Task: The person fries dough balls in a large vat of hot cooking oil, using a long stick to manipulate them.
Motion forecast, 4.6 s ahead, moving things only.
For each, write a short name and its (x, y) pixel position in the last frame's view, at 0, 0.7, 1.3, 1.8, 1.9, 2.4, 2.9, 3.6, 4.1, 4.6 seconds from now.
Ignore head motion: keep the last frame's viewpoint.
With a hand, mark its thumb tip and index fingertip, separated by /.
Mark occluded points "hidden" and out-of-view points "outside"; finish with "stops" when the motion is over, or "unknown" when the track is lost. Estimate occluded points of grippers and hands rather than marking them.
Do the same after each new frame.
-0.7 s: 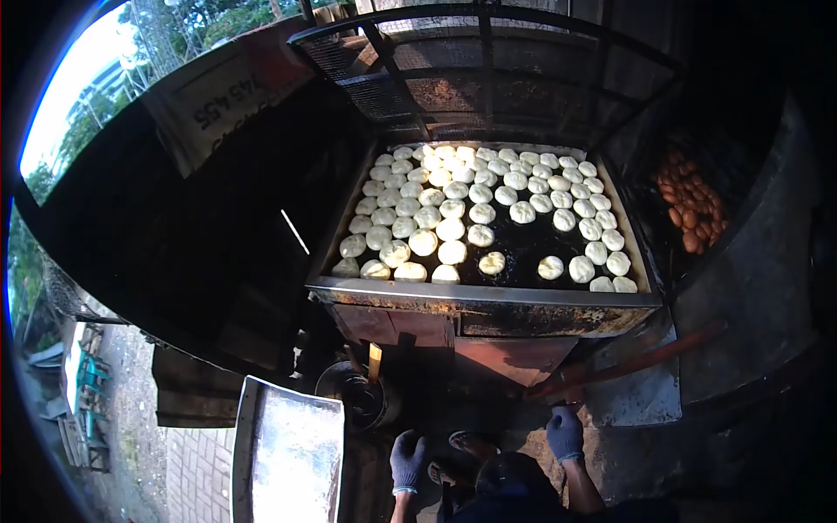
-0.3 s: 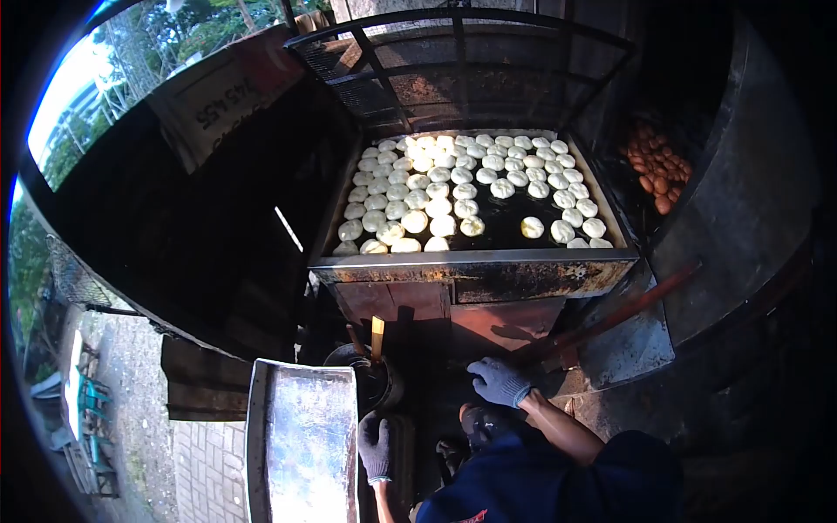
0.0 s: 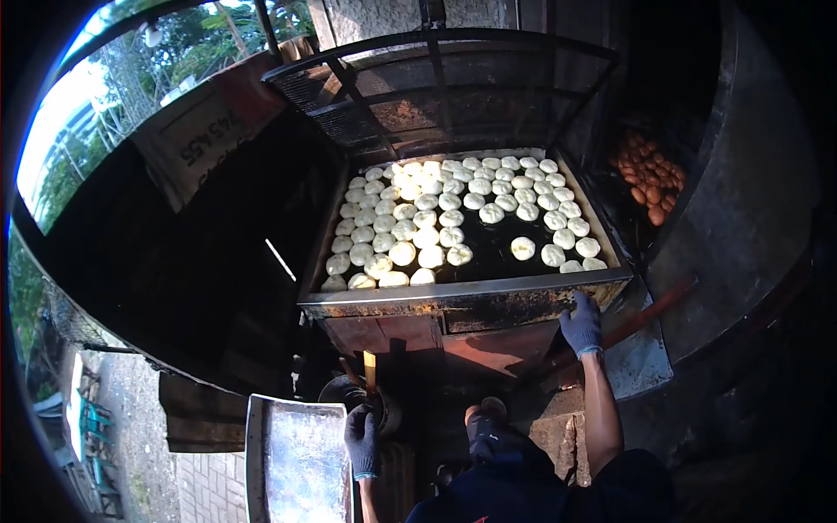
long wooden stick: hidden (542, 206) (438, 244) (419, 185) (422, 181) (496, 260) (566, 207) (473, 202) (461, 205) (434, 195)
lightly browned dough ball: hidden hidden hidden hidden hidden hidden (445, 142) (445, 168) (426, 186) (414, 185)
left hand: (372, 416)/(368, 408) (413, 316)/(406, 314) (360, 307)/(357, 303) (331, 278)/(330, 274) (328, 280)/(327, 275) (329, 274)/(330, 269) (394, 204)/(391, 193) (386, 251)/(379, 243) (335, 293)/(330, 287) (327, 297)/(323, 291)
right hand: (567, 312)/(578, 293) (560, 265)/(563, 248) (477, 276)/(475, 265) (442, 218)/(444, 206) (436, 209)/(441, 201) (509, 312)/(515, 295) (570, 246)/(577, 242) (488, 225)/(489, 223) (480, 226)/(481, 228) (455, 221)/(458, 221)

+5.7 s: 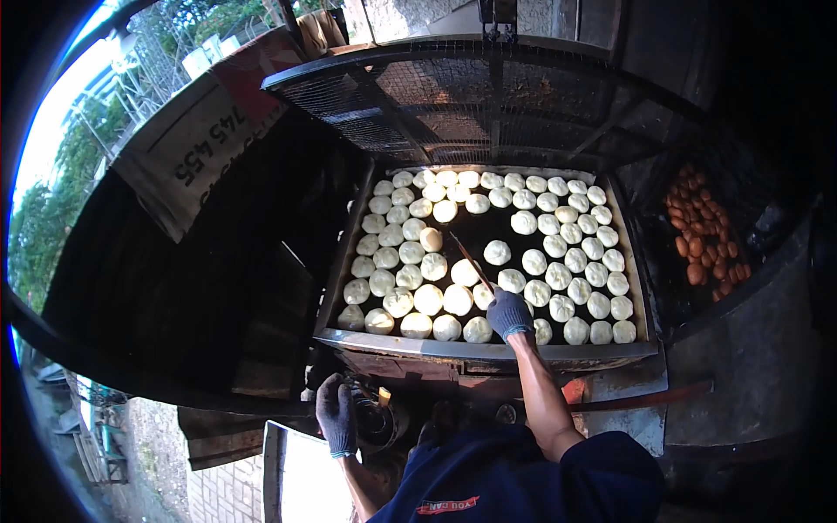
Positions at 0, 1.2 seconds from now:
long wooden stick: (473, 264) (491, 255)
lightly browned dough ball: (430, 239) (468, 231)
right hand: (494, 303)/(496, 298) (498, 286)/(502, 285)

